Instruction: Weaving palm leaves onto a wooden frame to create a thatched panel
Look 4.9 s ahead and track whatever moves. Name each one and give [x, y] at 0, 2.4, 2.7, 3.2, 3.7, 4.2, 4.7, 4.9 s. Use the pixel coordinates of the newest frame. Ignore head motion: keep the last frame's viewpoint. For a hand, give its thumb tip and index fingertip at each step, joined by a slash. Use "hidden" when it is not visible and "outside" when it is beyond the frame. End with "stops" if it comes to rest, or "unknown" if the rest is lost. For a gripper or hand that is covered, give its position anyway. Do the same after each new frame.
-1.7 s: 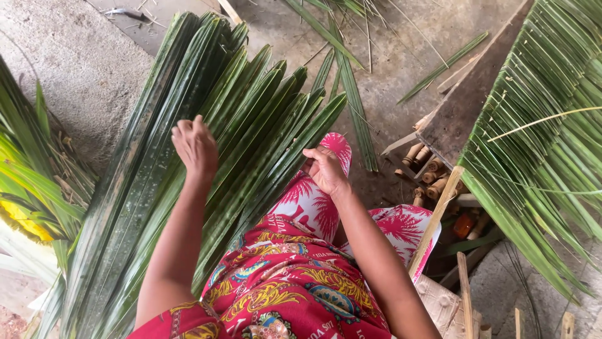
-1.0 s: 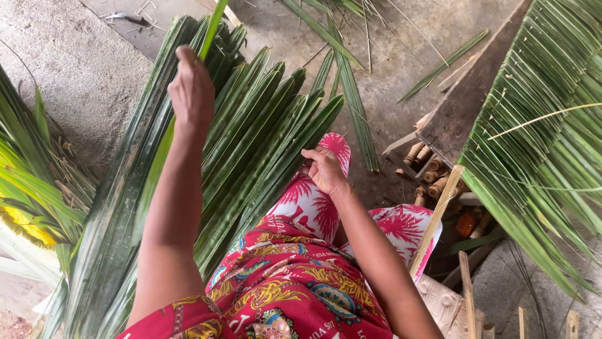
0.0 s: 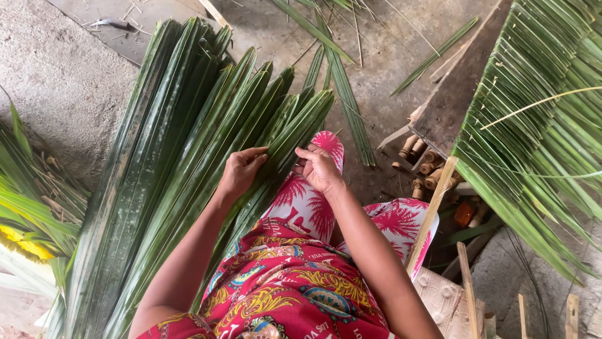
pair of long green palm leaves: [266, 177] hidden [467, 176] [412, 169] [421, 169] stops
left hand: [266, 159]/[267, 151] [327, 146]/[335, 134] [400, 172]/[411, 161] [429, 193]/[452, 176] [436, 186]/[458, 174] [436, 184]/[455, 173] [430, 165]/[428, 162] [419, 164]/[414, 164]

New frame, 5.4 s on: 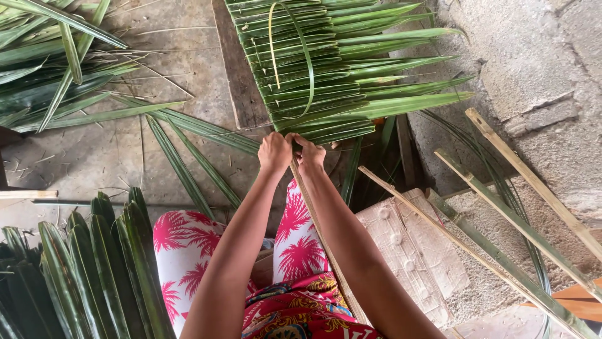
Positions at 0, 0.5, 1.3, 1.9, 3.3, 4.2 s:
left hand: [293, 134]/[284, 148] [293, 129]/[287, 136] [292, 127]/[289, 133] [290, 127]/[288, 134] [282, 143]/[297, 145] [277, 138]/[293, 143]
right hand: [291, 134]/[301, 141] [291, 132]/[300, 145] [338, 116]/[343, 131] [339, 114]/[338, 129] [340, 117]/[347, 131] [338, 114]/[344, 127]

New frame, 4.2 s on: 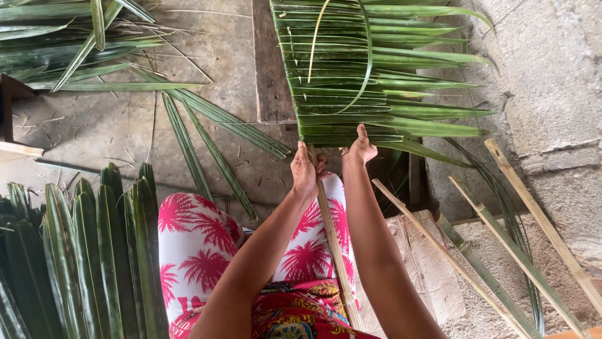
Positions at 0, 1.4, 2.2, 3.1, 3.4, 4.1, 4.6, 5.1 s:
pair of long green palm leaves: [344, 136] [347, 136] [346, 134] [354, 134] stops
thin stitching strip: [363, 11] [363, 11] [363, 11] [363, 11] [355, 7] [351, 40] [362, 66] [378, 114]
left hand: [300, 141]/[314, 147] [311, 123]/[303, 130] [311, 124]/[302, 124] [297, 97]/[294, 95] [309, 84]/[307, 80] [312, 105]/[309, 108] [316, 112]/[314, 114] [316, 116]/[313, 118]
right hand: [362, 126]/[365, 139] [361, 126]/[364, 141] [361, 121]/[366, 138] [321, 120]/[342, 138] [320, 122]/[329, 137] stops

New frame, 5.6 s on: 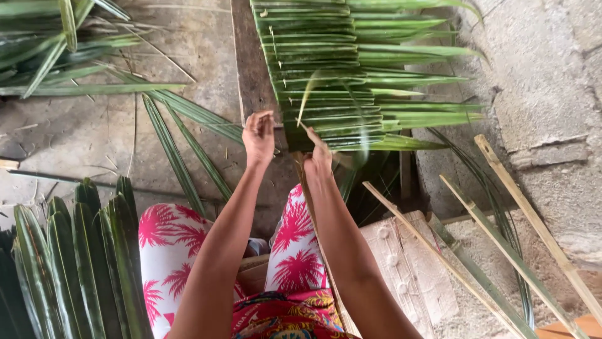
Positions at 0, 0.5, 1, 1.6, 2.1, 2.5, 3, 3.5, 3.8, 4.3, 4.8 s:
thin stitching strip: [350, 94] [339, 120] [340, 107] [341, 110] [342, 106] [342, 108] [333, 115] [317, 67] [317, 78] [303, 88] [306, 88]
left hand: [278, 123]/[280, 122] [286, 171]/[287, 169] [287, 155]/[290, 151] [288, 154]/[293, 151] [290, 150]/[295, 150] [282, 144]/[286, 144] [301, 93]/[302, 97] outside [306, 98]/[303, 102] [295, 113]/[300, 116] [305, 147]/[301, 153]

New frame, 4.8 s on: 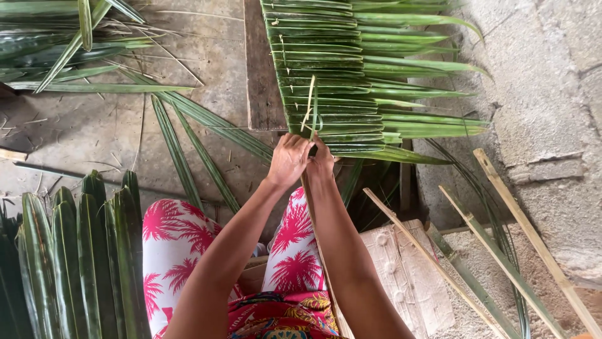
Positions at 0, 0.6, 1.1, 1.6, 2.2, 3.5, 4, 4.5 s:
pair of long green palm leaves: [346, 147] [346, 149] [343, 147] [340, 142] [346, 125] [336, 128] stops
pair of long green palm leaves: hidden hidden hidden hidden hidden [70, 300] [79, 295] [82, 305]
thin stitching strip: [314, 89] [337, 97] [336, 138] [334, 142] [282, 46] stops
thatched palm panel on a bamboo slat: [340, 75] [339, 76] [336, 73] [333, 68] [333, 50] [302, 54] stops
left hand: [311, 143]/[308, 149] [325, 168]/[329, 167] [335, 215]/[343, 213] [336, 223]/[342, 222] [275, 207]/[274, 178] [87, 287]/[66, 292] [116, 280]/[84, 284] [86, 286]/[64, 293]
right hand: [311, 130]/[314, 139] [308, 135]/[314, 150] [304, 127]/[314, 141] [308, 128]/[310, 132] [312, 105]/[316, 116] [312, 148]/[316, 138] stops

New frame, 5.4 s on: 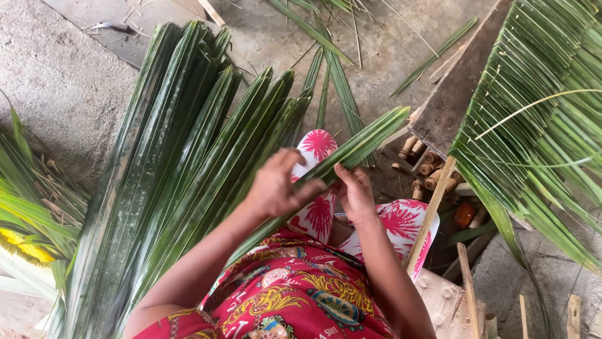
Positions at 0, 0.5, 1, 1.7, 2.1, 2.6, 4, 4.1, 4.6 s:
pair of long green palm leaves: [306, 186] [293, 196] [291, 196] [304, 183] [305, 184] [305, 189] [383, 134] stops
left hand: [313, 181]/[300, 168] [230, 144]/[212, 142] [221, 118]/[218, 106] [308, 163]/[310, 150] [309, 166]/[311, 153] [315, 170]/[318, 156] [432, 182]/[452, 162] [431, 181]/[450, 163] [434, 180]/[454, 167]
right hand: [337, 165]/[337, 166] [324, 172]/[323, 170] [320, 169]/[321, 164] [318, 176]/[320, 166] [317, 174]/[317, 167] [324, 169]/[323, 164] [467, 185]/[456, 189] [467, 183]/[456, 189] [455, 175]/[448, 185]

